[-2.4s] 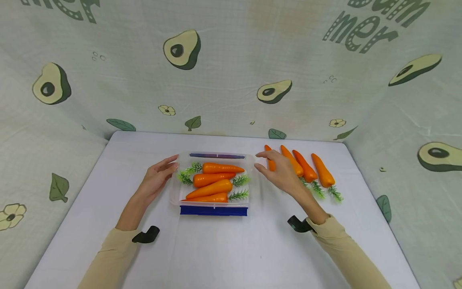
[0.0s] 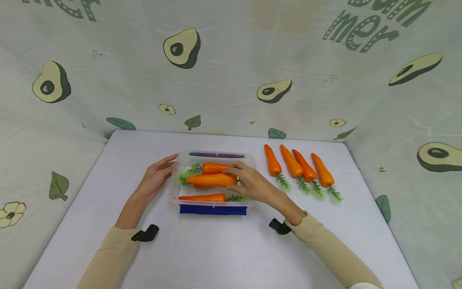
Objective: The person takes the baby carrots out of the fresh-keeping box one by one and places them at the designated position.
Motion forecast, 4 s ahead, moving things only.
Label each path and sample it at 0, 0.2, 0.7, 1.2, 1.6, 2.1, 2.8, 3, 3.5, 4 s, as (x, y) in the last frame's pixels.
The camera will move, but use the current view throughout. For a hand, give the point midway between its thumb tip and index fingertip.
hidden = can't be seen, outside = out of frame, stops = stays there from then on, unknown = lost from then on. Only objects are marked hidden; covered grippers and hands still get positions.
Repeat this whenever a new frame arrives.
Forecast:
light orange toy carrot: (214, 180) (215, 175) (231, 163) (255, 158) (269, 166) (276, 180) (275, 190) stops
right hand: (225, 183) (228, 179) (244, 172) (267, 170) (281, 179) (286, 194) (284, 202) (284, 201) (284, 189) (265, 178)

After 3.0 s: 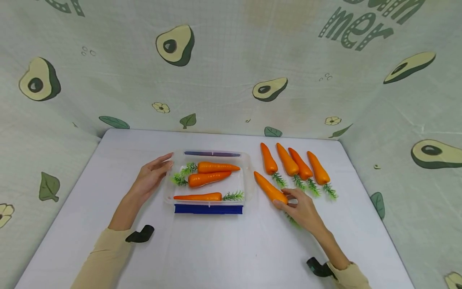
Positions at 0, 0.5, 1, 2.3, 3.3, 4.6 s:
slender orange toy carrot: (201, 197) (201, 197) (201, 197) (201, 197) (201, 195) (234, 163)
right hand: (280, 200) (280, 188) (261, 177) (211, 194) (208, 198) (245, 171)

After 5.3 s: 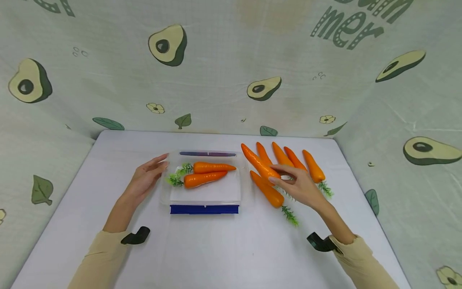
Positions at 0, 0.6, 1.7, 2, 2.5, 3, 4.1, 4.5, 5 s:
slender orange toy carrot: (261, 165) (281, 179) (283, 191) stops
right hand: (273, 176) (292, 189) (295, 201) (293, 194) (280, 177) (259, 166) (209, 165) (198, 172) (195, 177)

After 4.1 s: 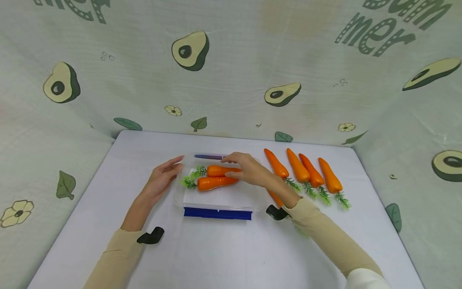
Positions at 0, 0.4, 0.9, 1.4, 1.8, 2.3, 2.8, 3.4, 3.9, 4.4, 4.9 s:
dark orange toy carrot: (217, 182) (217, 182) (217, 182) (213, 184) (213, 186) (218, 183) (225, 175) (242, 161) (265, 161) (290, 168) (311, 180)
right hand: (224, 169) (213, 176) (210, 180) (202, 187) (203, 189) (204, 182) (213, 171) (238, 151) (267, 146) (296, 153) (317, 166)

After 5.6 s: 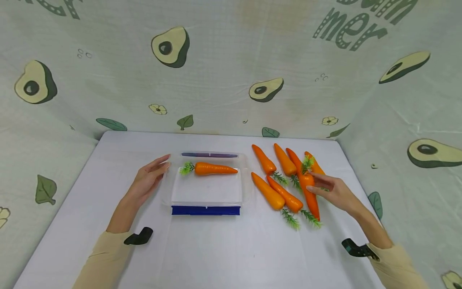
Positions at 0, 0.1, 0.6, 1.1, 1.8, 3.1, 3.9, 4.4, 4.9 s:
dark orange toy carrot: (310, 196) (310, 198) (309, 207) (306, 205) stops
right hand: (313, 182) (312, 185) (306, 195) (306, 192) (293, 169) (240, 153) (208, 162) (199, 170) (198, 172)

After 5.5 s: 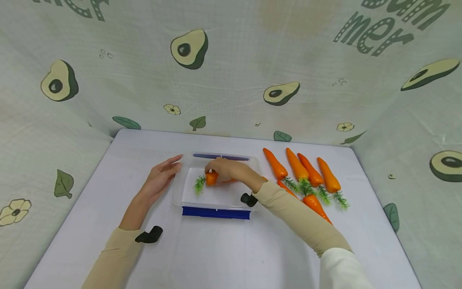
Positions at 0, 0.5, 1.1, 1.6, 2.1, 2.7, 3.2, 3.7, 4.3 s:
orange toy carrot: (220, 179) (226, 178) (234, 168) (245, 162) (265, 160) (293, 167) (311, 178) (325, 192) (336, 211)
right hand: (210, 180) (212, 176) (227, 158) (245, 147) (269, 143) (300, 151) (319, 164) (330, 178) (334, 197)

